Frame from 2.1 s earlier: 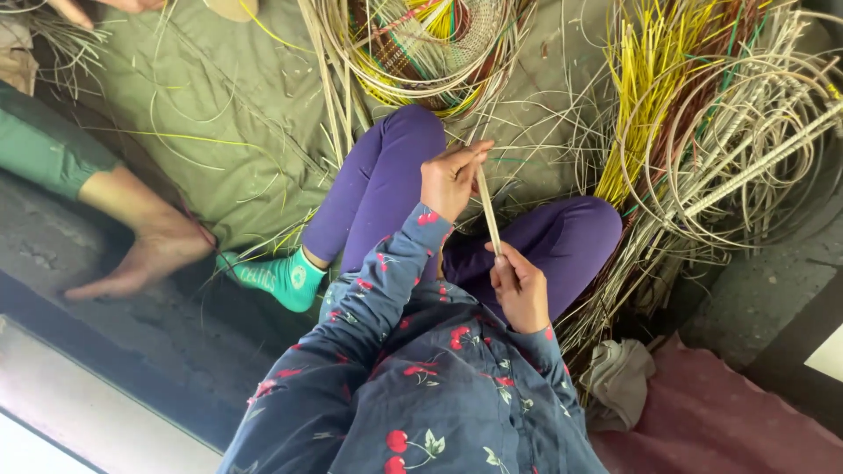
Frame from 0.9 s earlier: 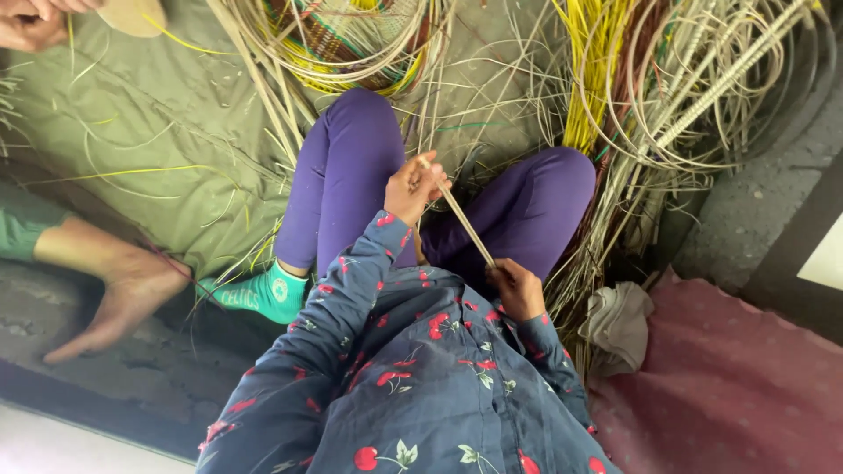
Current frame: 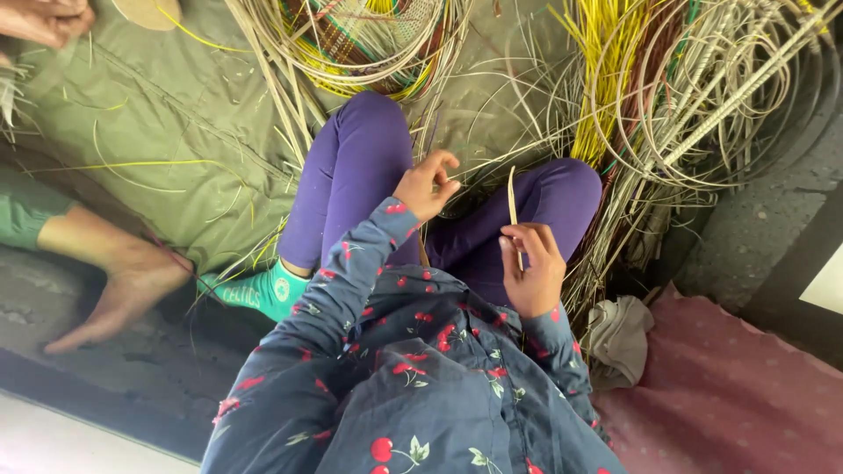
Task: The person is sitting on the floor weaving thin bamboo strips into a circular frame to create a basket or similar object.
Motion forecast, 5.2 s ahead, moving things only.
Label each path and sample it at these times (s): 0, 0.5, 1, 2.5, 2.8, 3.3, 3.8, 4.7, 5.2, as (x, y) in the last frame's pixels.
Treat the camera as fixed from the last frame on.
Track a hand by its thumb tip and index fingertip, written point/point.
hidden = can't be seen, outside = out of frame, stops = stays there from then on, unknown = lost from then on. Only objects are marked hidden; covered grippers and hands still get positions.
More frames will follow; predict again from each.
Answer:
short flat bamboo splints: (515, 224) (548, 263) (547, 263) (408, 185) (406, 154) (438, 162) (456, 163) (441, 197) (456, 192)
long thin bamboo strip: hidden hidden (617, 222) (531, 318) (558, 178) (561, 176) (527, 205) (522, 262) (520, 203)
left hand: (457, 188)/(454, 168) (429, 140)/(429, 121) (559, 237)/(551, 229) (406, 120)/(408, 118) (443, 135)/(446, 140) (478, 145)/(479, 149) (503, 166)/(508, 165) (436, 125)/(449, 127) (509, 215)/(516, 221)
right hand: (505, 237)/(502, 231) (603, 236)/(604, 233) (608, 227)/(615, 225) (694, 459)/(703, 468) (581, 279)/(573, 272) (617, 218)/(628, 215) (608, 210)/(603, 206) (705, 473)/(680, 471) (552, 166)/(537, 167)

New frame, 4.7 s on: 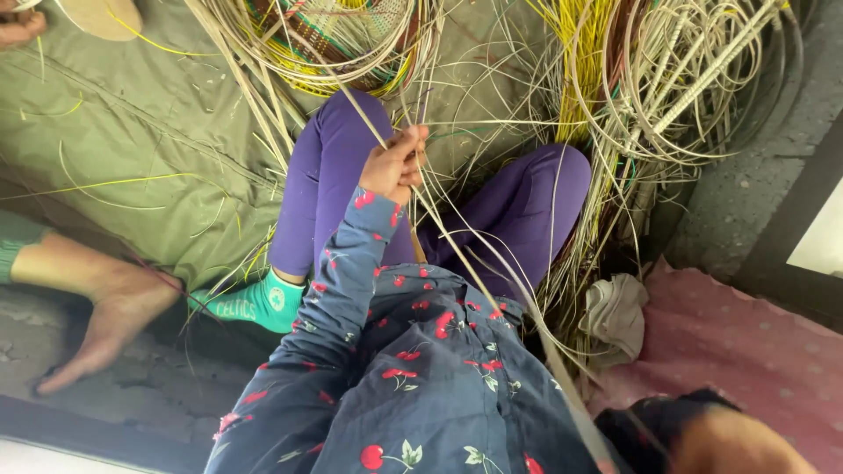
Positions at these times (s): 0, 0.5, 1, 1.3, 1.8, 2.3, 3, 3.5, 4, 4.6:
short flat bamboo splints: (424, 200) (436, 196) (379, 236) (392, 171) (467, 164) (469, 206) (423, 175) (408, 171) (384, 185) (373, 179)
long thin bamboo strip: (507, 263) (503, 203) (517, 235) (511, 199) (530, 178) (552, 213) (515, 247) (462, 190) (438, 213) (429, 238)
coiled bundle of pale bamboo strips: (694, 76) (694, 76) (682, 71) (689, 73) (693, 73) (692, 71) (651, 64) stops
left hand: (414, 128)/(427, 130) (492, 217)/(499, 222) (433, 308)/(437, 318) (436, 166)/(457, 156) (511, 190)/(510, 191) (523, 238)/(516, 241) (462, 179)/(457, 183) (456, 177)/(463, 167) (415, 153)/(413, 146) (403, 155)/(403, 152)
right hand: (698, 465)/(673, 464) (532, 164)/(518, 165) (599, 154)/(595, 154) (585, 154)/(581, 150) (522, 177)/(517, 175) (630, 143)/(629, 148) (764, 224)/(762, 221) (474, 202)/(457, 196) (447, 240)/(446, 249) (497, 324)/(476, 310)

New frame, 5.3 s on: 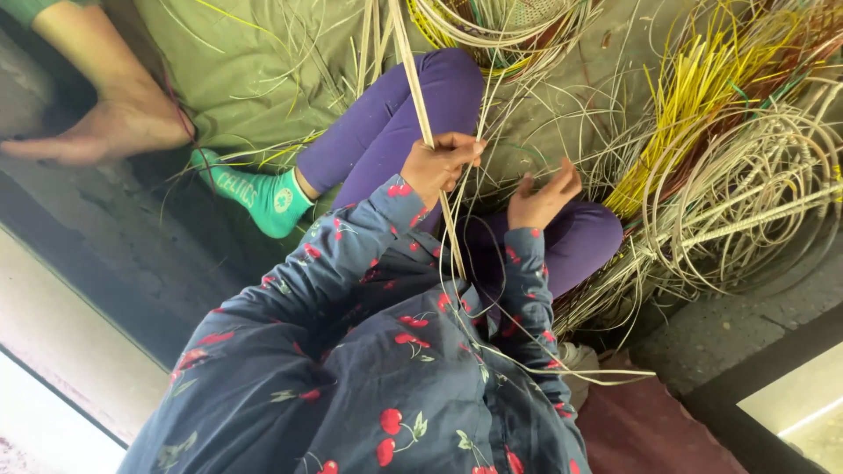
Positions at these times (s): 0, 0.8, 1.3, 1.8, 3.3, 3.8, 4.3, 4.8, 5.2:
short flat bamboo splints: (428, 142) (452, 151) (479, 157) (493, 162) (583, 190) (543, 185) (495, 171) (529, 185) (488, 183)
long thin bamboo strip: (454, 237) (477, 212) (491, 241) (490, 249) (542, 220) (555, 221) (516, 209) (516, 222) (515, 223)
black-handled curved knife: hidden (574, 220) (583, 255) (593, 294) (596, 257) (619, 272) (622, 274) (539, 268) (582, 277)
left hand: (481, 150)/(479, 146) (504, 151)/(501, 150) (529, 168)/(529, 165) (547, 195)/(547, 189) (579, 217)/(574, 208) (537, 225)/(531, 223) (497, 213)/(493, 210) (522, 225)/(523, 221) (488, 226)/(487, 222)
right hand: (526, 176)/(556, 160) (547, 217)/(609, 198) (568, 293)/(634, 298) (591, 281)/(587, 269) (615, 216)/(576, 242) (647, 229)/(606, 249) (655, 232)/(617, 251) (542, 215)/(523, 255) (610, 225)/(588, 263)

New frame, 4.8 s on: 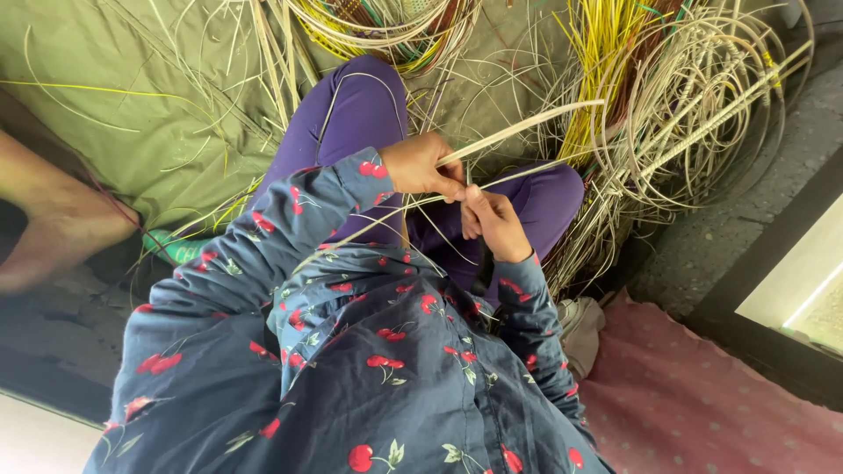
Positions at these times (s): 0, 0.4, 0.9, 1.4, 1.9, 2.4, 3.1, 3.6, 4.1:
short flat bamboo splints: (454, 157) (415, 167) (374, 156) (360, 131) (421, 162) (413, 179) (408, 184) (396, 207) (397, 198)
long thin bamboo strip: (454, 196) (454, 197) (440, 181) (378, 160) (428, 189) (452, 198) (472, 259) (475, 263) (483, 262)
black-handled curved knife: (479, 230) (525, 226) (552, 226) (525, 206) (496, 174) (465, 141) stops
left hand: (460, 197)/(461, 193) (428, 208)/(427, 204) (385, 185)/(383, 184) (386, 156)/(382, 155) (438, 183)/(431, 182) (440, 206)/(432, 205) (442, 177)/(460, 178) (482, 187)/(488, 175) (503, 174)/(504, 167)
right hand: (475, 182)/(471, 225) (542, 171)/(536, 213) (585, 165)/(573, 208) (527, 145)/(524, 182) (473, 161)/(470, 151) (561, 150)/(554, 139) (527, 166)/(524, 162) (508, 177)/(506, 180) (518, 180)/(520, 180)

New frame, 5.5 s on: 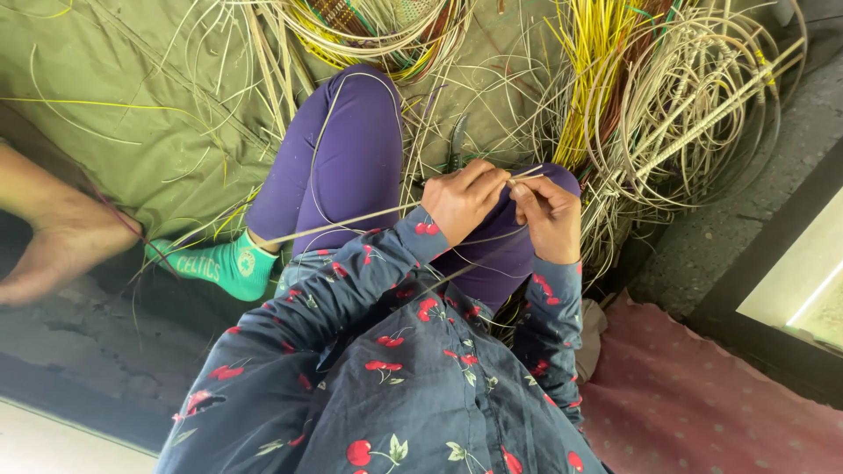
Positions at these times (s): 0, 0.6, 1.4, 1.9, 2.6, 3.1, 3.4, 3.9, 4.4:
short flat bamboo splints: (402, 208) (393, 193) (419, 197) (450, 226) (418, 210) (424, 227) (406, 201) (288, 164) (385, 208)
long thin bamboo strip: (481, 250) (483, 257) (487, 254) (484, 250) (494, 245) (495, 245) (506, 256) (495, 200) (521, 226)
left hand: (501, 179)/(505, 171) (509, 188)/(508, 186) (534, 198)/(529, 192) (536, 203)/(534, 198) (541, 190)/(539, 191) (539, 194)/(536, 193) (516, 159)/(509, 160) (353, 85)/(354, 85) (501, 207)/(495, 205)
right hand: (517, 186)/(512, 188) (521, 188)/(520, 190) (544, 191)/(540, 191) (547, 199)/(544, 192) (553, 187)/(543, 190) (541, 194)/(540, 192) (528, 210)/(526, 214) (645, 225)/(680, 213) (514, 196)/(508, 205)

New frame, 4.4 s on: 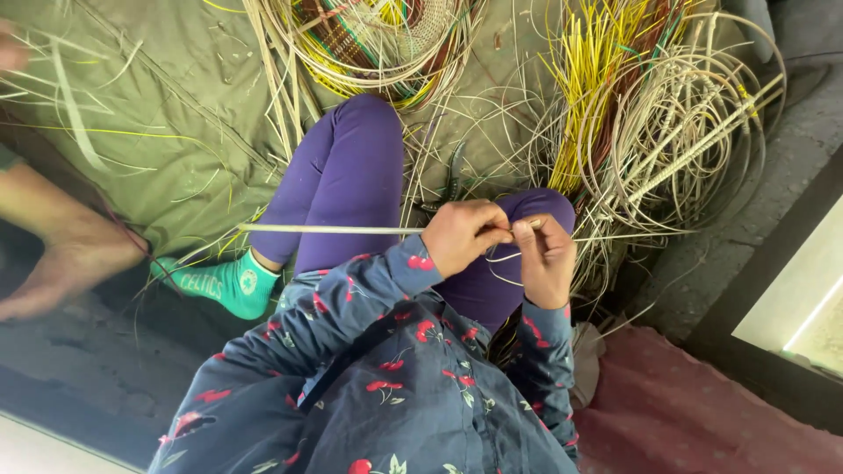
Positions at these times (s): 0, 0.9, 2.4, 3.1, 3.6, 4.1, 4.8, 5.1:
short flat bamboo splints: (395, 230) (402, 247) (391, 236) (409, 229) (418, 237) (427, 231) (417, 234) (416, 234)
long thin bamboo strip: (527, 250) (529, 255) (542, 258) (506, 263) (509, 261) (516, 263) (525, 263) (523, 270)
left hand: (508, 232)/(502, 230) (515, 232)/(510, 230) (499, 214)/(494, 213) (504, 215)/(505, 208) (509, 223)/(512, 211) (511, 213)/(516, 203) (505, 208)/(521, 199) (501, 208)/(526, 200)
right hand: (520, 221)/(515, 230) (497, 243)/(506, 236) (490, 225)/(491, 220) (515, 213)/(518, 210) (518, 219)/(518, 211) (532, 218)/(535, 216) (529, 214)/(523, 201) (529, 219)/(526, 208)

